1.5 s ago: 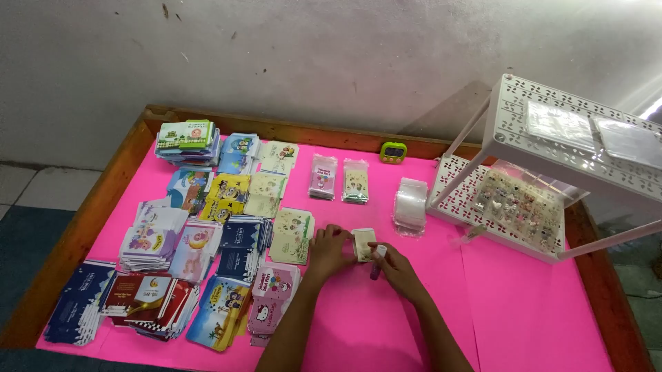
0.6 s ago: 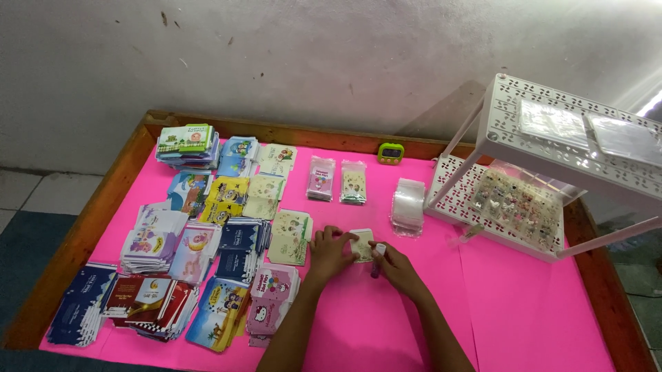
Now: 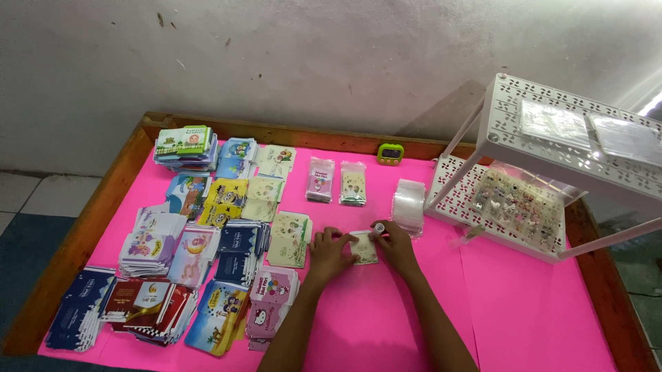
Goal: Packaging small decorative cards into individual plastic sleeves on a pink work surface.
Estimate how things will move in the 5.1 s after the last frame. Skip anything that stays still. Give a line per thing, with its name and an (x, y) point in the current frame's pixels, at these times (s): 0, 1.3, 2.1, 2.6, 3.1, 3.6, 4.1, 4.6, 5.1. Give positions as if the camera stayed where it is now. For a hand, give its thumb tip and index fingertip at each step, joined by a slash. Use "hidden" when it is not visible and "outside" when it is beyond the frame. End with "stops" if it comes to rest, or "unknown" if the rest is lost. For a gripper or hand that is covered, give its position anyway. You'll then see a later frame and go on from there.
glue stick: (379, 230) (367, 258) (371, 265) (369, 281) (379, 273) (374, 250) (381, 276) (378, 257) (364, 262)
right hand: (371, 233)/(370, 225) (368, 259)/(371, 232) (372, 265)/(372, 238) (372, 288)/(365, 259) (378, 281)/(375, 259) (372, 257)/(372, 244) (380, 284)/(379, 275) (376, 265)/(376, 256) (362, 270)/(361, 261)

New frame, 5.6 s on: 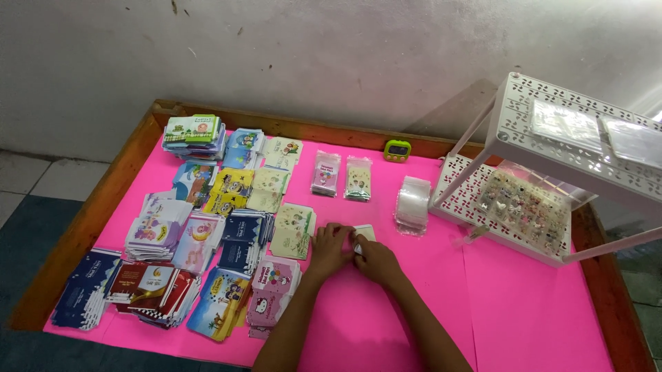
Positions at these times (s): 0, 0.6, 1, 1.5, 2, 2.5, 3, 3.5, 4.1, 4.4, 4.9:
glue stick: (358, 249) (381, 252) (374, 271) (387, 265) (379, 240) (392, 267) (424, 255) (452, 230) hidden hidden hidden
left hand: (352, 251)/(352, 231) (354, 244)/(353, 235) (363, 243)/(354, 233) (362, 244)/(356, 236) (361, 244)/(367, 236) (363, 246)/(367, 234) (363, 250)/(372, 239) (362, 256)/(374, 242) stops
right hand: (357, 256)/(356, 248) (378, 259)/(378, 251) (373, 278)/(370, 265) (386, 273)/(386, 265) (375, 246)/(377, 240) (390, 272)/(393, 267) (418, 257)/(420, 245) (451, 231)/(451, 227) (446, 224)/(446, 217) (426, 224)/(429, 215) (420, 222)/(423, 218)

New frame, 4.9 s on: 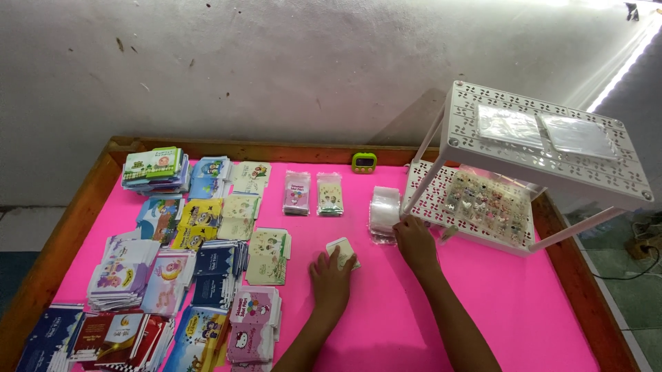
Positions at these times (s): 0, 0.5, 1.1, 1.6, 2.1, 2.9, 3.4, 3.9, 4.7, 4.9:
cream decorative card envelope: (342, 252) (342, 252) (346, 259) (346, 259) (343, 255) (348, 253) (367, 242) (370, 241) (366, 247) (363, 248)
clear plastic sleeve: (385, 212) (385, 213) (345, 246) (344, 252) (340, 256) (329, 251) (327, 246) (331, 245) (348, 252) (349, 254)
left hand: (344, 273)/(353, 257) (347, 273)/(353, 257) (342, 253)/(339, 245) (333, 253)/(336, 257) (332, 252)/(335, 256) (329, 248)/(334, 251) (335, 248)/(329, 254) (334, 250)/(332, 250) (345, 258)/(346, 249) (350, 261)/(348, 254)
right hand: (394, 230)/(397, 226) (382, 229)/(386, 230) (351, 243)/(351, 237) (357, 249)/(353, 238) (353, 256)/(346, 241) (341, 256)/(351, 237) (362, 243)/(366, 231) (365, 241)/(369, 236) (359, 250)/(359, 246) (358, 251)/(358, 247)

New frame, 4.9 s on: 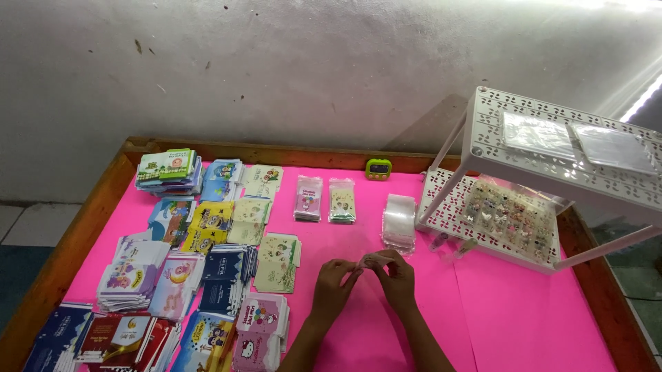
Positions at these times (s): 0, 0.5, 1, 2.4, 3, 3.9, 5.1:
cream decorative card envelope: (374, 260) (367, 253) (365, 255) (351, 274) (348, 286) (345, 283) (346, 198)
clear plastic sleeve: (360, 266) (358, 266) (357, 267) (352, 271) (349, 281) (345, 281) (346, 196)
left hand: (360, 272)/(359, 265) (357, 268)/(358, 263) (358, 269)/(360, 263) (354, 268)/(357, 268) (343, 259)/(351, 261) (342, 260)/(351, 261) (335, 194)/(332, 197)
right hand: (370, 262)/(369, 258) (378, 258)/(377, 252) (375, 260)/(377, 255) (365, 263)/(362, 259) (353, 277)/(356, 267) (349, 275)/(349, 270) (373, 251)/(375, 238)

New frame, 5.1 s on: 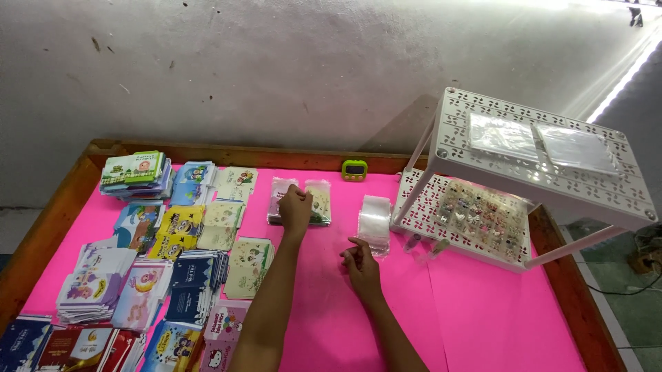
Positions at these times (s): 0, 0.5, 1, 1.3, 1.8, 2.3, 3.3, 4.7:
unfolded cream card with white back: (248, 268) (248, 268) (248, 268) (248, 268) (248, 268) (246, 276) (238, 280) (331, 280)
left hand: (308, 196)/(306, 199) (310, 203)/(305, 201) (325, 210)/(313, 195) (325, 211)/(312, 199) (274, 221)/(272, 213) (249, 265)/(254, 238) (247, 244)/(247, 240) (318, 282)/(315, 265)
right hand: (346, 253)/(348, 240) (347, 253)/(347, 240) (347, 254)/(346, 242) (346, 254)/(345, 242) (347, 255)/(346, 244) (347, 256)/(345, 246) (345, 258)/(343, 248) (404, 246)/(416, 234)

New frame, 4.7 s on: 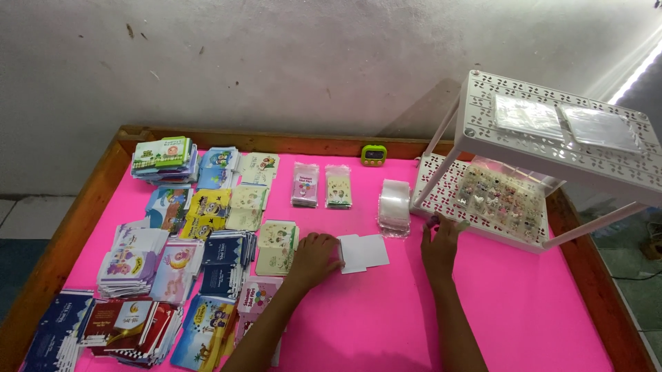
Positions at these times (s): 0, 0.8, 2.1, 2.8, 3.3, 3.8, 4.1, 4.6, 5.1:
glue stick: (432, 222) (344, 244) (339, 231) (341, 246) (341, 258) (342, 254) (342, 254) (342, 244) (342, 241)
unfolded cream card with white back: (362, 252) (358, 256) (351, 255) (355, 254) (358, 255) (357, 255) (354, 254) (347, 255) (346, 256)
right hand: (425, 226)/(436, 214) (342, 250)/(340, 238) (339, 241)/(337, 231) (342, 254)/(338, 245) (340, 267)/(335, 257) (343, 263)/(339, 253) (343, 262)/(340, 254) (343, 253)/(339, 243) (341, 251)/(337, 241)

